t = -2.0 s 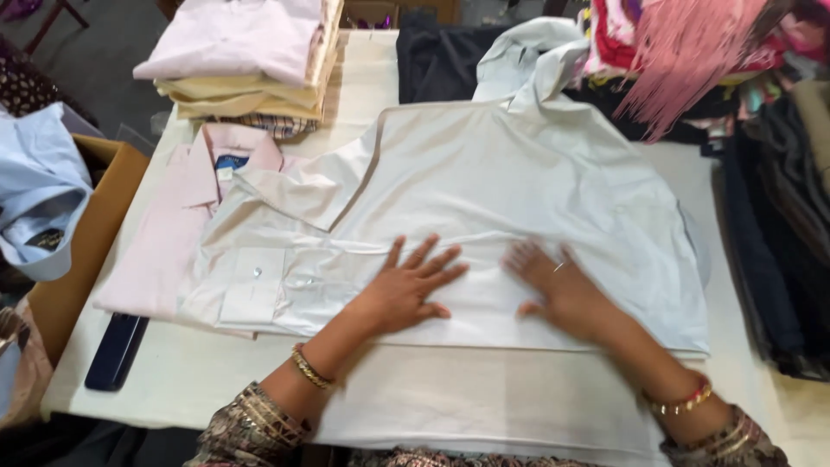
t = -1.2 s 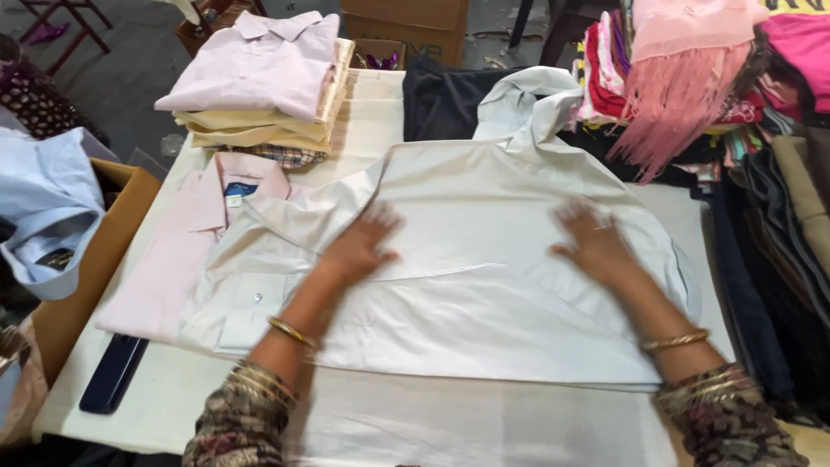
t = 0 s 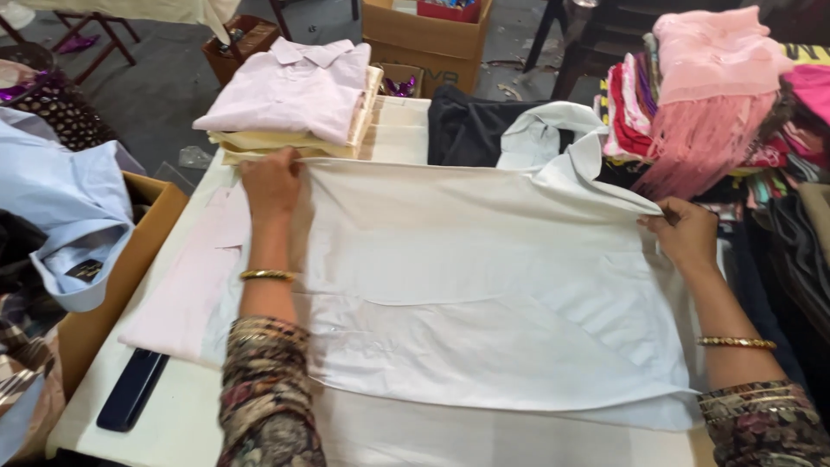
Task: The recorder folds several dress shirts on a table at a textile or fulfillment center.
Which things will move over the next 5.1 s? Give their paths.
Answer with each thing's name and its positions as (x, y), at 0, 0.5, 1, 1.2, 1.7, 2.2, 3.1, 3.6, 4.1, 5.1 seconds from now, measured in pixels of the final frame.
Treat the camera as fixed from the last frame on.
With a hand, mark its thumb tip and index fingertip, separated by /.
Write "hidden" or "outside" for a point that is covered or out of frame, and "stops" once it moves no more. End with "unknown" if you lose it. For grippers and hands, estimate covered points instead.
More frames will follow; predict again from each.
white dress shirt: (480, 279) (479, 305) (493, 315) (487, 313) (524, 310) (528, 326) (486, 346) (487, 323) (489, 336) (500, 326)
left hand: (298, 163)/(297, 164) (271, 229)/(273, 231) (329, 223)/(332, 217) (455, 195)/(464, 187) (553, 124)/(563, 114) (522, 298)/(523, 304) (443, 330)/(471, 303) (291, 213)/(267, 203) (277, 215)/(263, 195) (311, 276)/(326, 236)
right hand: (646, 215)/(645, 211) (654, 298)/(657, 283) (654, 310)/(652, 297) (660, 309)/(655, 295) (657, 308)/(652, 296) (676, 306)/(666, 298) (673, 319)/(662, 313) unknown

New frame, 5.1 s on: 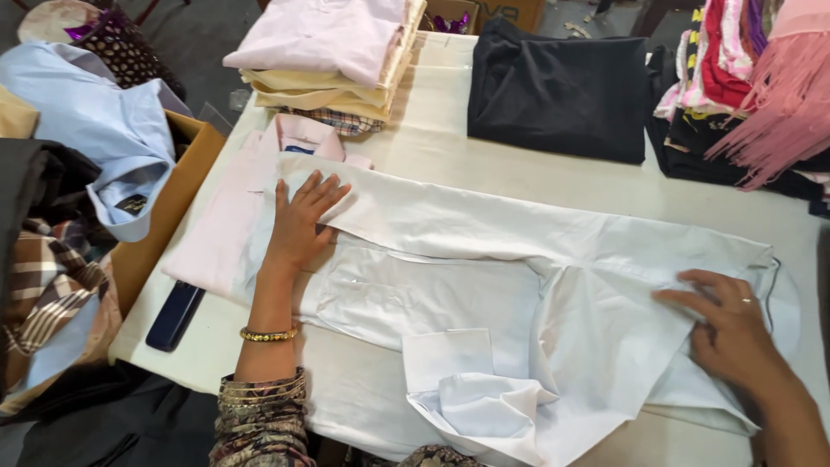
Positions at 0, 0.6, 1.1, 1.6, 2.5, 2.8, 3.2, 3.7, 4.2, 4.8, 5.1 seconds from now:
white dress shirt: (519, 285) (506, 290) (506, 281) (507, 287) (488, 276) (484, 277) (492, 289) (493, 285) (505, 278) (497, 283) (486, 285)
left hand: (333, 228)/(348, 188) (377, 235)/(400, 205) (385, 235)/(399, 221) (382, 239)/(395, 231) (550, 322)/(579, 313) (508, 238)/(522, 203) (409, 227)/(403, 186) (404, 246)/(404, 211) (471, 416)/(472, 385) (356, 239)/(371, 217) (324, 225)/(331, 210)
right hand: (702, 327)/(669, 293) (679, 331)/(652, 321) (712, 304)/(715, 296) (675, 328)/(672, 315) (721, 315)/(683, 291) (617, 268)/(619, 224) (637, 267)/(646, 224) (660, 255)/(671, 220) (653, 282)/(629, 255) (649, 285)/(649, 265) (661, 257)/(663, 256)

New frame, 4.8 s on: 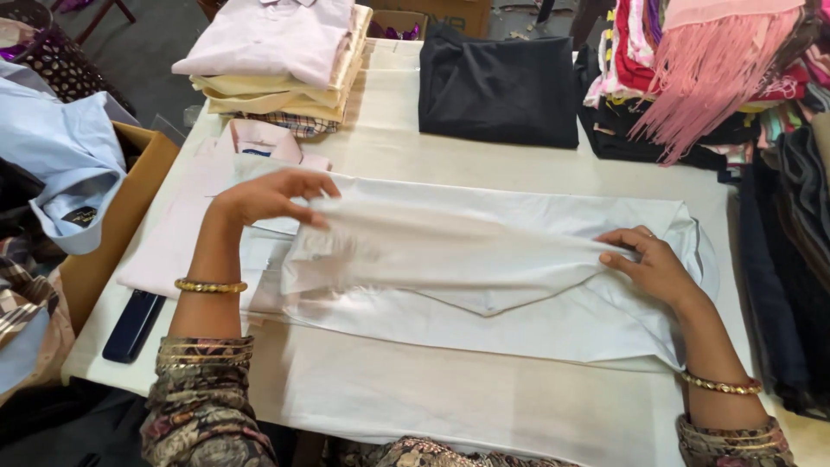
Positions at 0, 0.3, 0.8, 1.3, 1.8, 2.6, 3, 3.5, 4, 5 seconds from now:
white dress shirt: (460, 266) (451, 270) (452, 261) (448, 262) (451, 255) (452, 255) (432, 266) stops
left hand: (322, 235)/(336, 213) (289, 225)/(296, 211) (278, 189)/(271, 153) (429, 256)/(439, 256) (490, 278)/(490, 279) (481, 265)/(491, 239) (423, 228)/(418, 187) (342, 201)/(338, 182) (384, 222)/(383, 186) (461, 266)/(470, 219)
right hand: (601, 260)/(599, 242) (610, 234)/(611, 234) (596, 206)/(611, 204) (599, 237)/(586, 214) (598, 213)/(599, 201) (569, 235)/(563, 208) (553, 264)/(547, 223) (609, 239)/(618, 217) (635, 215)/(643, 205) (592, 277)/(602, 228)

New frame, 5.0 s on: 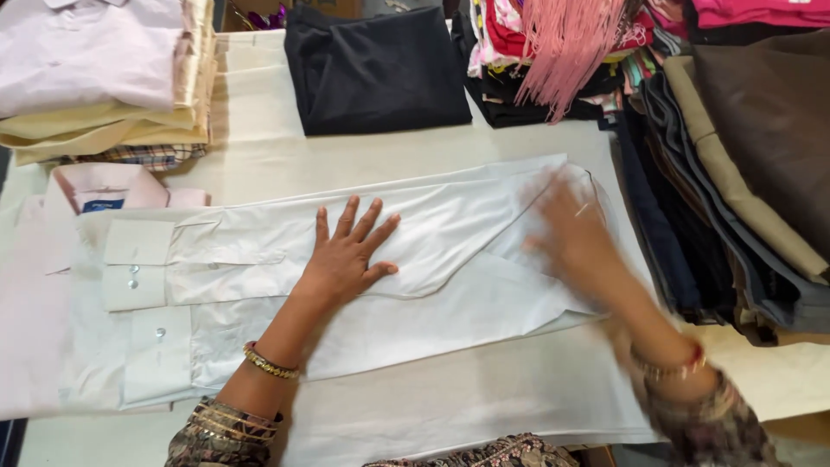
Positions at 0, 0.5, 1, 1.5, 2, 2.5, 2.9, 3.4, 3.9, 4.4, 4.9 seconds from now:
white dress shirt: (363, 279) (363, 279) (363, 279) (363, 279) (363, 279) (345, 270) (368, 276) (389, 263) (446, 256) (438, 263) (437, 264)
left hand: (398, 269)/(396, 217) (397, 269)/(396, 217) (396, 262)/(386, 214) (196, 328)/(161, 293) (96, 449)/(87, 420) (147, 432)/(152, 393) (118, 340)/(139, 304) (173, 263)/(174, 234) (297, 276)/(306, 250) (196, 267)/(190, 247) (244, 228)/(256, 227)
right hand: (525, 250)/(523, 200) (570, 335)/(574, 275) (444, 298)/(435, 241) (492, 260)/(488, 214) (245, 384)/(195, 346) (198, 355)/(135, 336) (194, 351)/(134, 316) (235, 225)/(222, 211) (305, 233)/(311, 196) (296, 230)/(275, 218) (321, 200)/(325, 175)

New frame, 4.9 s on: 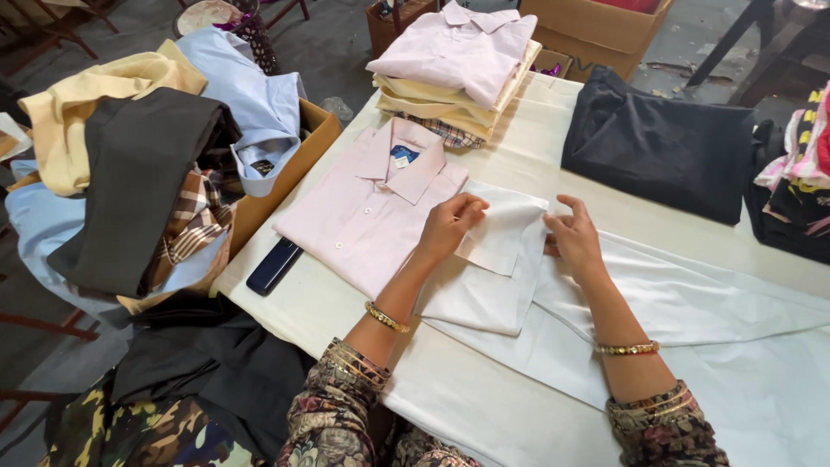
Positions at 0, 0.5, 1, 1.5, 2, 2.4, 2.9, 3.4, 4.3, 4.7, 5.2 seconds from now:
white dress shirt: (629, 324) (641, 322) (638, 320) (647, 316) (640, 318) (640, 318) (633, 310) (657, 312) (728, 343) (720, 335) (722, 334)
left hand: (482, 205)/(487, 209) (507, 235)/(518, 211) (494, 222)/(501, 201) (521, 252)/(524, 214) (534, 279)/(536, 237) (545, 311)/(543, 263) (456, 216)/(452, 195) (521, 232)/(523, 207) (719, 256)/(724, 253) (776, 274)/(828, 279) (810, 289)/(828, 277)
right hand: (546, 214)/(557, 197) (525, 214)/(552, 188) (526, 221)/(558, 197) (524, 230)/(535, 212) (547, 251)/(585, 213) (526, 246)/(536, 212) (578, 260)/(597, 216) (603, 269)/(596, 254) (774, 349)/(784, 338) (761, 403)/outside outside

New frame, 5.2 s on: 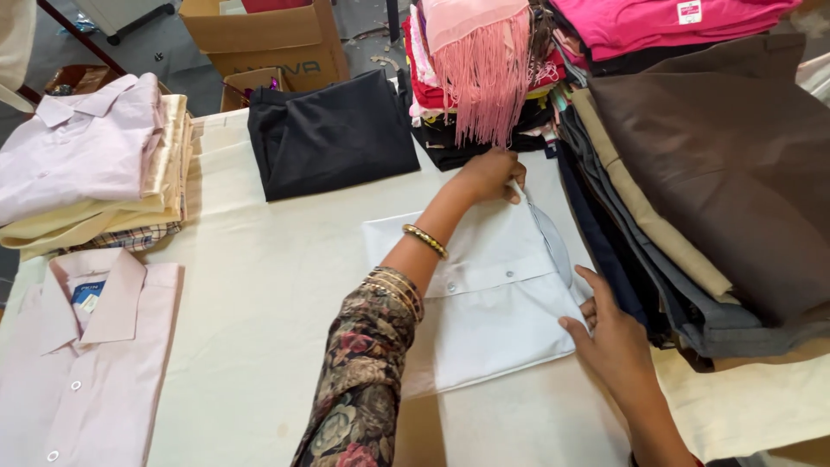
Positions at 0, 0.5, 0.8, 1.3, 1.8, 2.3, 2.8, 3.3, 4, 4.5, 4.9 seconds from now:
white dress shirt: (473, 285) (478, 283) (465, 258) (383, 214) (397, 268) (389, 268) (389, 268) (389, 268) (389, 268) (397, 268) (400, 268)
left hand: (513, 203)/(518, 188) (514, 204)/(514, 174) (420, 175)/(424, 141) (266, 154)/(262, 122) (310, 351)/(334, 343) (364, 218)/(367, 192) (380, 232)/(361, 196) (367, 261)/(365, 225) (307, 371)/(318, 349) (287, 397)/(276, 365) (311, 368)/(308, 335)
right hand: (560, 321)/(579, 270) (554, 328)/(578, 279) (567, 285)/(596, 225) (482, 136)/(482, 114) (499, 332)/(483, 331) (390, 233)/(383, 197) (418, 227)/(420, 188) (440, 264)/(433, 232) (448, 327)/(433, 314) (338, 334)/(316, 343) (345, 315)/(332, 328)

